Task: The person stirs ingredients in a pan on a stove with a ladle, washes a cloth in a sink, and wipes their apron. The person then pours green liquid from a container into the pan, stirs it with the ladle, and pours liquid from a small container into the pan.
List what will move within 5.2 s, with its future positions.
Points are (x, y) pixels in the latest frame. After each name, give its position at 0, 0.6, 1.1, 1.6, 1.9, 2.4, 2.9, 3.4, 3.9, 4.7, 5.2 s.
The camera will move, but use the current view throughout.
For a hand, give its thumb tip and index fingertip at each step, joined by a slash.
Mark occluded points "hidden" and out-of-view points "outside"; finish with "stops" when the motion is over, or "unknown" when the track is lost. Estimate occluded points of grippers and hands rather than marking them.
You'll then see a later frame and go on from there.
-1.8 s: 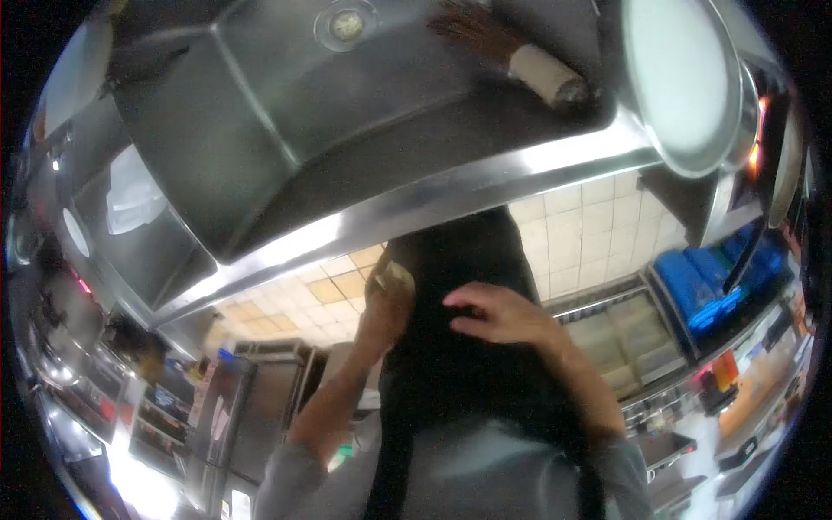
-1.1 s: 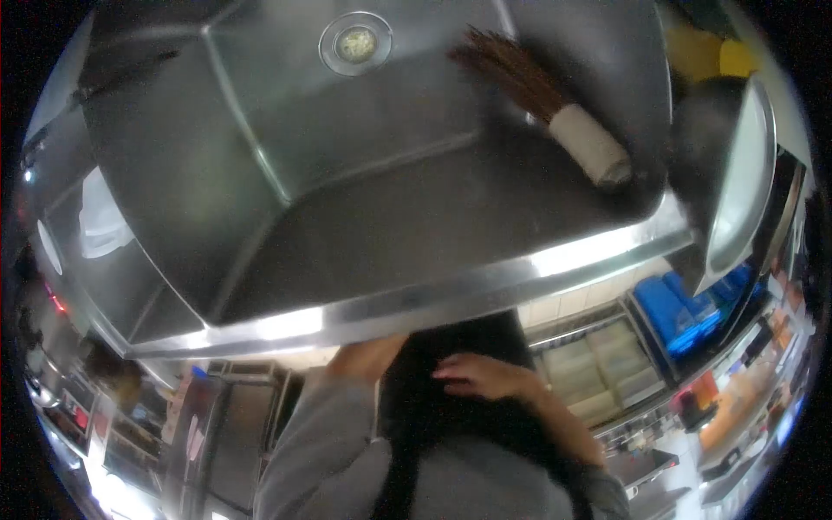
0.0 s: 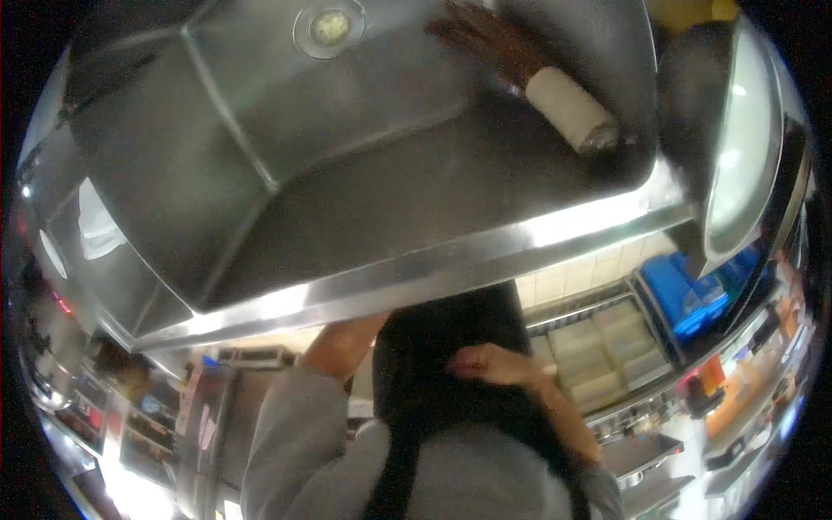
yellow cloth: hidden (480, 323) (515, 285) (500, 272) (488, 262) (410, 353) (141, 240) (248, 363) (205, 317) (687, 78) (699, 58)
steel bowl of white liquid: (728, 136) (728, 136) (728, 136) (728, 136) (728, 136) (728, 136) (728, 136) (720, 117) (695, 154) (669, 360) (665, 381)
left hand: (441, 261)/(437, 259) (456, 331)/(454, 330) (526, 325)/(524, 318) (482, 279)/(481, 269) (517, 324)/(508, 318) (437, 425)/(423, 404) unknown
right hand: (457, 373)/(448, 369) (455, 374)/(448, 372) (468, 383)/(457, 381) (485, 383)/(472, 381) (601, 357)/(592, 354) (588, 374)/(574, 375) (691, 388)/(686, 324) (750, 261)/(723, 209) (720, 288)/(701, 240) (654, 438)/(646, 411) (657, 457)/(656, 427)

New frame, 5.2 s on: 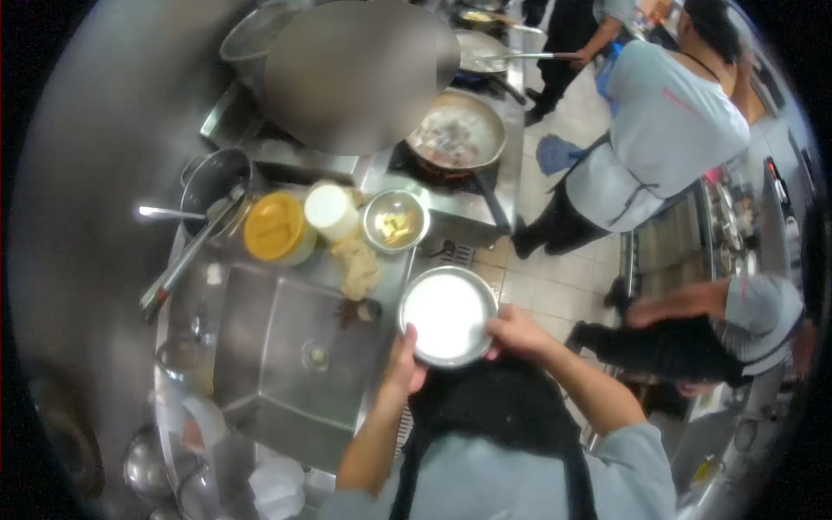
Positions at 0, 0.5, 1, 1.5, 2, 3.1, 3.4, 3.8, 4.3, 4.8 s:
steel bowl of white liquid: (447, 316) (489, 290) (506, 260) (516, 222) (537, 183) (484, 134) (492, 121) (498, 101) (497, 78) (474, 60)
left hand: (411, 325)/(424, 312) (460, 287)/(475, 276) (499, 248)/(506, 236) (522, 203)/(518, 198) (569, 161)/(550, 156) (487, 97)/(479, 103) (489, 86)/(483, 91) (503, 70)/(491, 75) (509, 48)/(495, 60) (482, 32)/(472, 45)
right hand: (488, 325)/(480, 321) (550, 288)/(533, 289) (609, 229)/(594, 235) (609, 204)/(599, 210) (594, 133)/(582, 134) (583, 89)/(577, 90) (569, 68)/(563, 63) (542, 48)/(532, 36) (532, 57)/(528, 68) (543, 51)/(537, 54)

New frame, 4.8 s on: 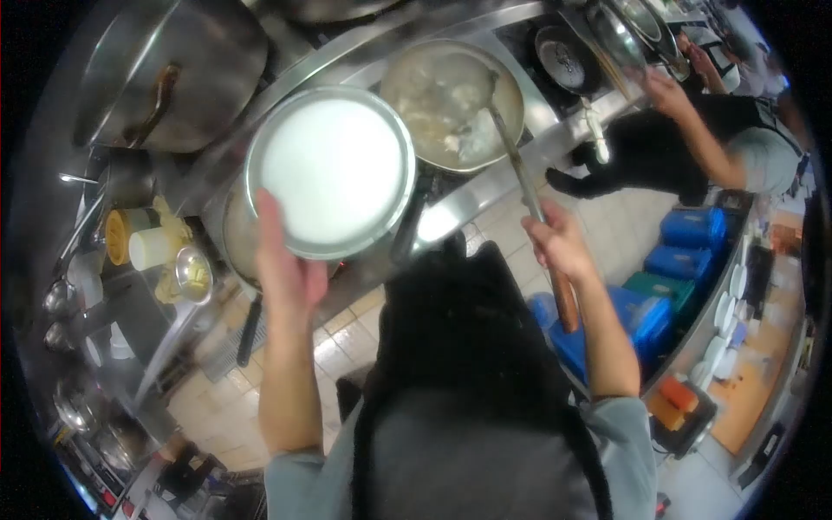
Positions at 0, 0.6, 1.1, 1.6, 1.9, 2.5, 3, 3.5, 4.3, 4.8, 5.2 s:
steel bowl of white liquid: (330, 172) (383, 140) (401, 120) (394, 104) (403, 88) (422, 81) (419, 78) (408, 83) stops
metal ladle with wooden handle: (523, 185) (562, 152) (543, 178) (550, 164) (564, 159) (564, 176) (543, 193) (560, 170) (543, 196) (561, 173) (547, 192)
left hand: (262, 192)/(293, 170) (326, 168)/(343, 152) (354, 142)/(367, 129) (346, 118)/(364, 111) (360, 102)/(373, 94) (377, 89)/(380, 84) (372, 88)/(383, 86) (361, 92)/(379, 90) (354, 99)/(377, 94) (357, 96)/(374, 92) (360, 95)/(375, 92)
right hand: (526, 220)/(521, 208) (578, 188)/(577, 173) (567, 195)/(548, 196) (572, 212)/(560, 199) (580, 203)/(570, 183) (575, 208)/(566, 194) (562, 214)/(540, 206) (573, 209)/(560, 190) (570, 223)/(544, 214) (571, 218)/(563, 205) (559, 220)/(550, 212)

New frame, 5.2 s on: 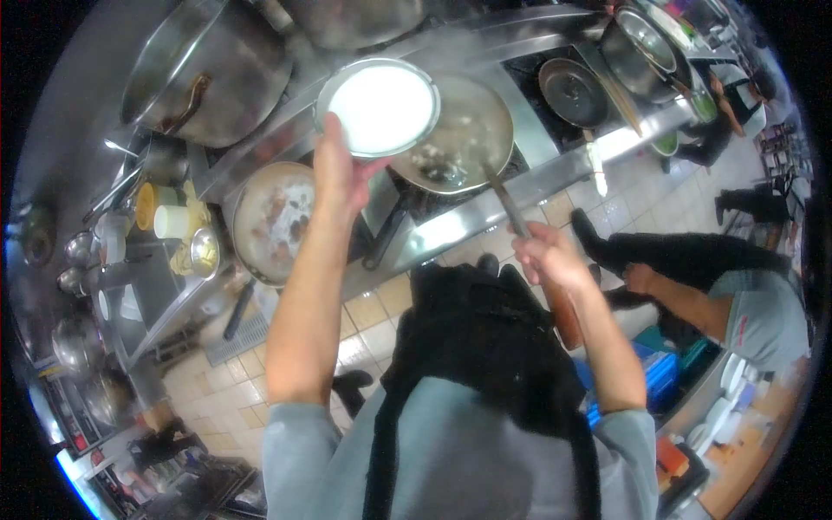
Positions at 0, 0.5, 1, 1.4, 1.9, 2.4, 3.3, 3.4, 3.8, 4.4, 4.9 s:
steel bowl of white liquid: (377, 108) (377, 112) (383, 111) (386, 108) (379, 101) (351, 106) (344, 117) (343, 116) (354, 114) (358, 113) (398, 95)
metal ladle with wooden handle: (514, 216) (508, 199) (534, 203) (534, 203) (496, 209) (532, 185) (513, 195) (524, 189) (519, 212) (504, 195) (553, 190)
left hand: (330, 115)/(353, 114) (332, 118)/(349, 118) (339, 114)/(342, 115) (343, 112)/(346, 110) (327, 109)/(353, 106) (296, 117)/(330, 109) (290, 130)/(322, 121) (290, 129)/(322, 121) (300, 126)/(330, 118) (309, 124)/(339, 117) (348, 99)/(364, 99)
right hand: (518, 243)/(513, 236) (521, 242)/(509, 225) (537, 239)/(531, 227) (534, 239)/(528, 227) (513, 238)/(495, 228) (537, 230)/(531, 211) (520, 236)/(509, 214) (528, 235)/(521, 212) (524, 245)/(520, 227) (522, 237)/(505, 220) (554, 236)/(547, 208)

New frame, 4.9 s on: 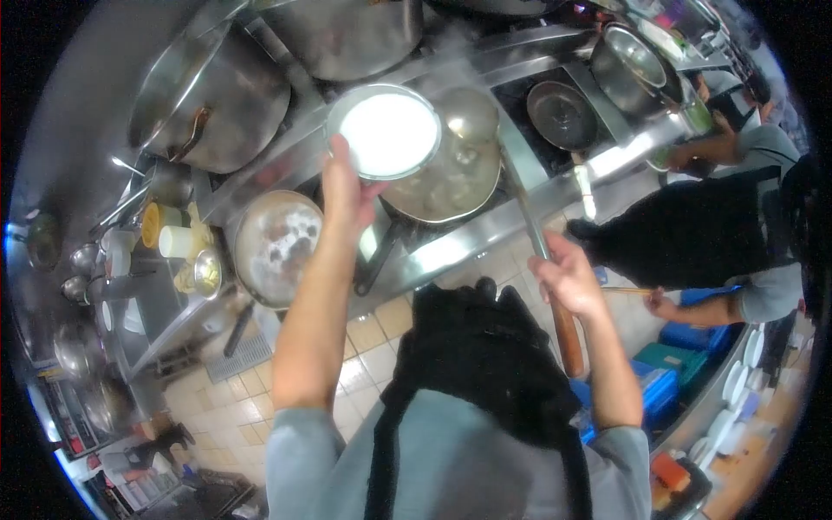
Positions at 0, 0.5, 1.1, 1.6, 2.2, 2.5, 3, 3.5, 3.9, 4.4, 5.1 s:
steel bowl of white liquid: (383, 131) (397, 123) (338, 140) (323, 152) (332, 150) (333, 147) (333, 150) (344, 145) (349, 151) (355, 157) (427, 139)
metal ladle with wooden handle: (530, 218) (525, 234) (492, 220) (514, 232) (483, 223) (508, 214) (487, 232) (507, 219) (505, 232) (508, 225) (473, 248)
left hand: (336, 137)/(353, 135) (349, 126)/(367, 125) (285, 152)/(318, 143) (271, 167)/(304, 156) (283, 160)/(314, 151) (283, 159)/(315, 149) (284, 162)/(313, 154) (295, 158)/(323, 150) (299, 165)/(327, 157) (304, 171)/(326, 164) (375, 114)/(391, 116)
right hand: (531, 264)/(526, 236) (525, 264)/(519, 244) (509, 259)/(492, 242) (515, 275)/(510, 257) (495, 261)/(480, 243) (515, 267)/(510, 238) (506, 267)/(490, 254) (518, 266)/(510, 238) (519, 269)/(510, 255) (519, 268)/(507, 248) (557, 292)/(559, 281)

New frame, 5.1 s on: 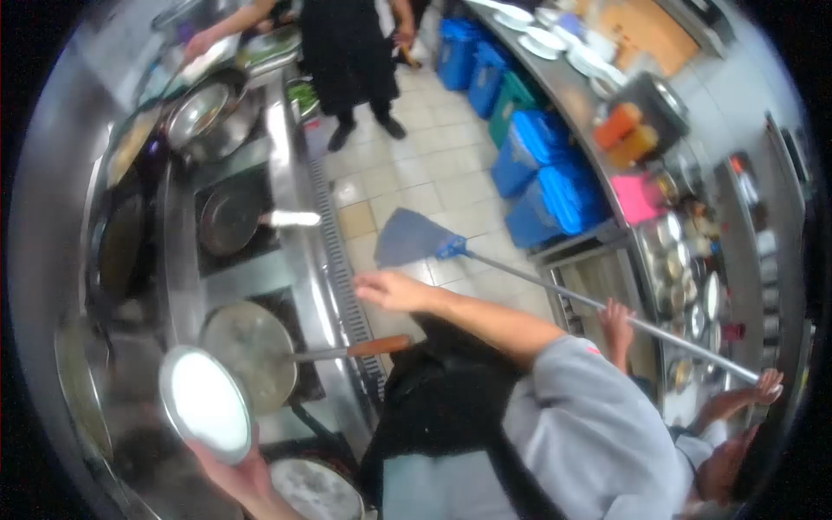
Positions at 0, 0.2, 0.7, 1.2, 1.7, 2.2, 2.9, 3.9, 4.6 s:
steel bowl of white liquid: (207, 403) (218, 378) (395, 252) (628, 195) (642, 174) (646, 186) (652, 184) hidden hidden
left hand: (185, 441)/(192, 418) (188, 410)/(195, 382) (315, 267)/(325, 249) (581, 172)/(568, 180) (617, 154)/(610, 164) (632, 170)/(625, 180) (613, 178)/(601, 170) (497, 420)/(493, 423) (602, 355)/(601, 361)
right hand: (360, 295)/(356, 284) (427, 282)/(422, 282) (527, 322)/(519, 328) (583, 322)/(577, 325) (601, 295)/(594, 298) (616, 300)/(610, 301) (611, 260)/(607, 264) (533, 260)/(534, 261) (503, 281)/(502, 281)

